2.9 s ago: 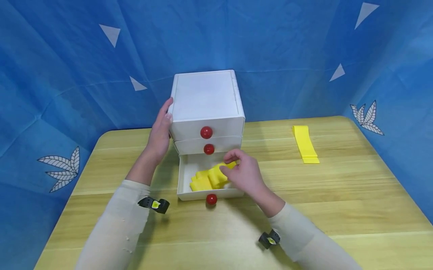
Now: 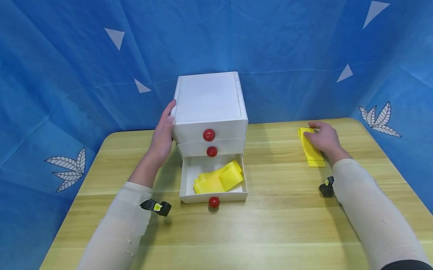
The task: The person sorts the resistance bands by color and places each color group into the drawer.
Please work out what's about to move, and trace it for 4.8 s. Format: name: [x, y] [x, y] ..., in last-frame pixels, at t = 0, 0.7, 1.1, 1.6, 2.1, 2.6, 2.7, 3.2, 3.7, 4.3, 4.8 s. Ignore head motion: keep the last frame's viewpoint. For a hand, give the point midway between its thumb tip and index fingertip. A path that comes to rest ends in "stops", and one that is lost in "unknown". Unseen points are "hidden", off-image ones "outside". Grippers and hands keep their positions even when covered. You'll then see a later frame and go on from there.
yellow resistance band: [311, 147] [311, 147] [316, 152] [319, 152] [318, 150] [306, 145] [302, 145] [276, 154] [249, 170] [211, 190] [201, 196]
right hand: [307, 127] [308, 130] [309, 136] [313, 135] [315, 133] [306, 129] [302, 129] [276, 136] [250, 150] [212, 173] [203, 183]

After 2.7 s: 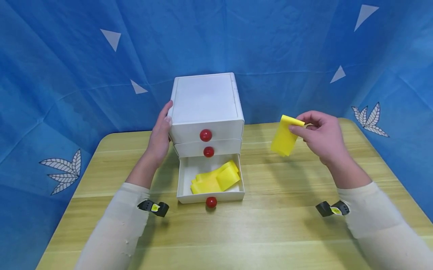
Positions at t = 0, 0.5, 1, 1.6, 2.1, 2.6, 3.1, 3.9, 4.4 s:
yellow resistance band: [286, 136] [261, 140] [237, 154] [204, 173] [196, 180] [206, 179] [214, 179] [214, 175] [214, 175]
right hand: [293, 125] [269, 131] [244, 143] [208, 163] [200, 173] [217, 170] [235, 168] [229, 194] [218, 206]

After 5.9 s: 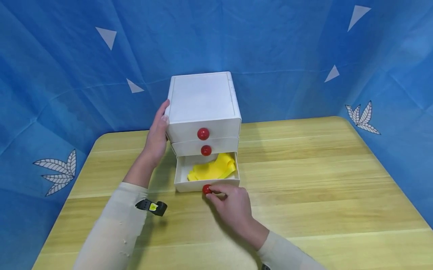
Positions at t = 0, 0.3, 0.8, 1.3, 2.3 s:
white drawer with red knob: [207, 178] [207, 173] [207, 168] [207, 163] hidden
right hand: [207, 191] [208, 184] [210, 176] [210, 169] unknown

